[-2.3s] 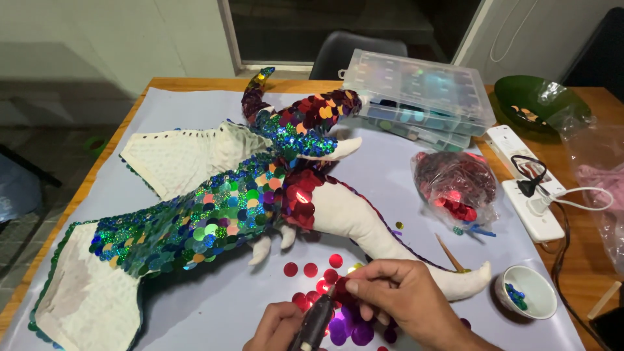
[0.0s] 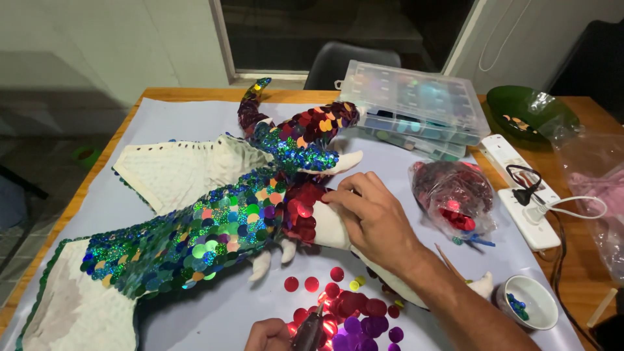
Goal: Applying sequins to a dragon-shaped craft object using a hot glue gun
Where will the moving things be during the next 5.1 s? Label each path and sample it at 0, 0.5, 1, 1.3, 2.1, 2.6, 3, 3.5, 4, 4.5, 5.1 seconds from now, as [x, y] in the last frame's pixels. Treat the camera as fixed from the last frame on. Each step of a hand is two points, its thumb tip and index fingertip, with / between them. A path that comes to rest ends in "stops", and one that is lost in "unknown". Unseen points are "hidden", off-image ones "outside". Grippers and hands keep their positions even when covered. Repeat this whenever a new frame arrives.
black hot glue gun: hidden hidden [302, 332] [292, 338] [293, 345] outside outside [316, 350] outside [309, 341] [310, 341]
round purple sequin: hidden hidden hidden hidden [352, 339] [347, 315] [343, 309] [341, 309] [341, 303] [328, 198] [317, 203]
right hand: [340, 205]/[325, 197] [366, 207]/[333, 189] [365, 213]/[336, 191] [364, 315]/[359, 314] [354, 340]/[358, 347] [353, 324]/[346, 295] [350, 309]/[346, 310] [348, 310]/[344, 315] [350, 302]/[348, 312] [335, 204]/[332, 197] [331, 208]/[319, 205]

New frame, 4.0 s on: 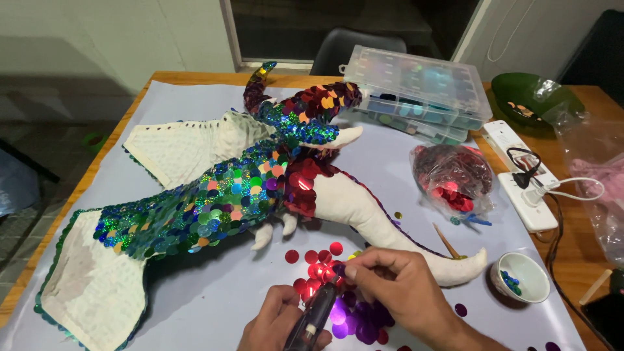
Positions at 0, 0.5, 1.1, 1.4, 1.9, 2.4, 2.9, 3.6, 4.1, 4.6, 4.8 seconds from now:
black hot glue gun: [314, 318] [308, 305] [309, 307] [308, 308] [290, 314] [292, 316] [296, 317] stops
round purple sequin: [339, 269] [329, 167] [319, 175] stops
left hand: [327, 329]/[296, 339] [316, 314]/[291, 328] [293, 307]/[295, 312] [314, 317]/[299, 318] [310, 323]/[293, 312] [312, 324]/[297, 312] [316, 327]/[301, 312] stops
right hand: [348, 268]/[346, 278] [336, 172]/[333, 165] [332, 179]/[321, 176] [353, 187]/[322, 170] [353, 294]/[345, 291] [351, 310]/[352, 306] [349, 301]/[345, 297] [335, 281]/[332, 282] [346, 283]/[340, 287] [342, 294]/[335, 276] [344, 282]/[337, 277]

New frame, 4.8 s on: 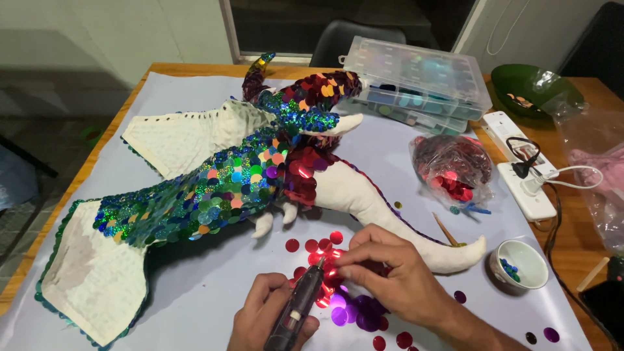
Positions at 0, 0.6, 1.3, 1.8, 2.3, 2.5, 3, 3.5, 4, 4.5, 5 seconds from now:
black hot glue gun: [299, 304] [301, 307] [306, 307] [308, 308] [309, 306] [304, 305] [295, 302] [299, 302] [296, 300] [282, 300] [284, 298]
round red sequin: [334, 261] [338, 260] [336, 258] [336, 258] [338, 257] [345, 254] [312, 168] [309, 170] [310, 171] [316, 173] [316, 173]
left hand: [317, 316]/[302, 298] [320, 317]/[305, 298] [326, 317]/[306, 308] [325, 317]/[301, 321] [326, 313]/[306, 317] [322, 312]/[306, 311] [310, 312]/[291, 311] [303, 312]/[293, 315] [303, 316]/[293, 317] [301, 308]/[289, 299] [302, 309]/[290, 301]
right hand: [344, 267]/[336, 262] [344, 261]/[339, 259] [342, 263]/[337, 267] [344, 263]/[338, 267] [348, 256]/[344, 259] [353, 250]/[348, 251] [315, 166]/[317, 167] [320, 171]/[317, 174] [362, 184]/[316, 169] [343, 225]/[334, 215] [328, 278]/[331, 271]

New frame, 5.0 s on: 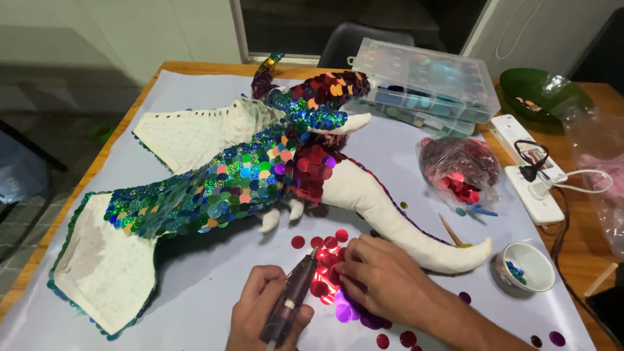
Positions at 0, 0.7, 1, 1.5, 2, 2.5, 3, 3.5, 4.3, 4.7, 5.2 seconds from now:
black hot glue gun: [292, 295] [299, 300] [302, 300] [306, 300] [308, 302] [304, 303] [299, 302] [298, 302] [291, 296] stops
round red sequin: hidden [343, 259] [340, 257] [340, 258] [338, 259] [341, 234] [320, 182] [323, 177] [326, 183] stops
left hand: [310, 306]/[297, 299] [315, 313]/[306, 294] [319, 313]/[310, 290] [324, 312]/[308, 304] [323, 314]/[311, 309] [322, 311]/[306, 309] [321, 309]/[294, 313] [319, 307]/[297, 308] [307, 309]/[299, 296] [308, 310]/[300, 294] [311, 313]/[301, 293]
right hand: [335, 276]/[338, 270] [345, 260]/[341, 256] [345, 255]/[339, 258] [346, 258]/[339, 259] [345, 258]/[344, 271] [346, 231]/[342, 233] [323, 187]/[322, 187] [340, 192]/[324, 184] [338, 266]/[329, 251] [343, 265]/[341, 269] [345, 262]/[331, 254]

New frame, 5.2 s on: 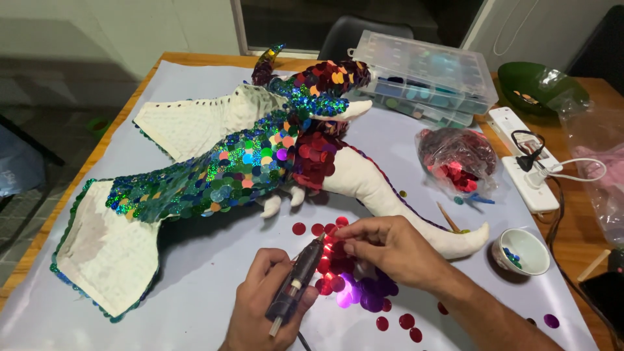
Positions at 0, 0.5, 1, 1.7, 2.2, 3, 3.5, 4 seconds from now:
round red sequin: [339, 239] [339, 236] [337, 237] [340, 232] [324, 182] [326, 180] stops
left hand: [313, 291]/[303, 274] [319, 293]/[310, 277] [323, 292]/[309, 277] [324, 292]/[307, 288] [315, 284]/[297, 294] [313, 286]/[298, 292] [313, 287]/[301, 283] [312, 285]/[300, 274]
right hand: [346, 246]/[332, 238] [345, 237]/[343, 239] [341, 239]/[338, 244] [345, 230]/[344, 237] [325, 191]/[324, 186] [330, 187]/[327, 181] [341, 194]/[330, 175] [345, 247]/[339, 231]

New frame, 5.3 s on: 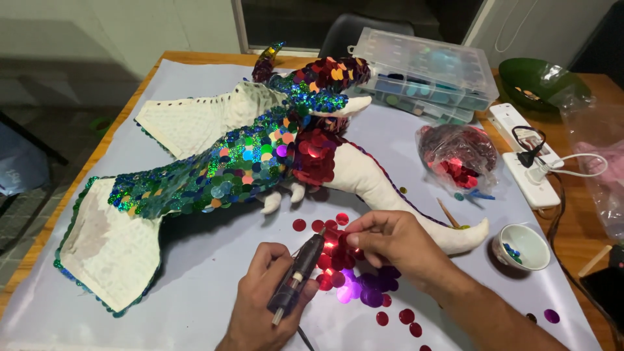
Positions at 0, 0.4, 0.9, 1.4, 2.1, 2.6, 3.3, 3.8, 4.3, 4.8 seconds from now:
black hot glue gun: [297, 272] [300, 273] [306, 277] [309, 279] [302, 275] [292, 273] [292, 274] [293, 269] stops
round red sequin: [345, 240] [342, 235] [339, 233] [338, 235] [340, 216] [317, 182] stops
left hand: [314, 283]/[303, 271] [317, 285]/[306, 272] [322, 289]/[311, 272] [326, 290]/[311, 277] [318, 283]/[302, 277] [309, 275]/[288, 286] [310, 276]/[290, 285] [309, 278]/[297, 267] stops
right hand: [348, 239]/[345, 236] [351, 236]/[333, 232] [344, 235]/[340, 230] [343, 238]/[337, 219] [346, 218]/[348, 197] [313, 203]/[313, 199] [321, 195]/[315, 193] [392, 182]/[381, 160] [340, 204]/[352, 182] [321, 183]/[346, 122]

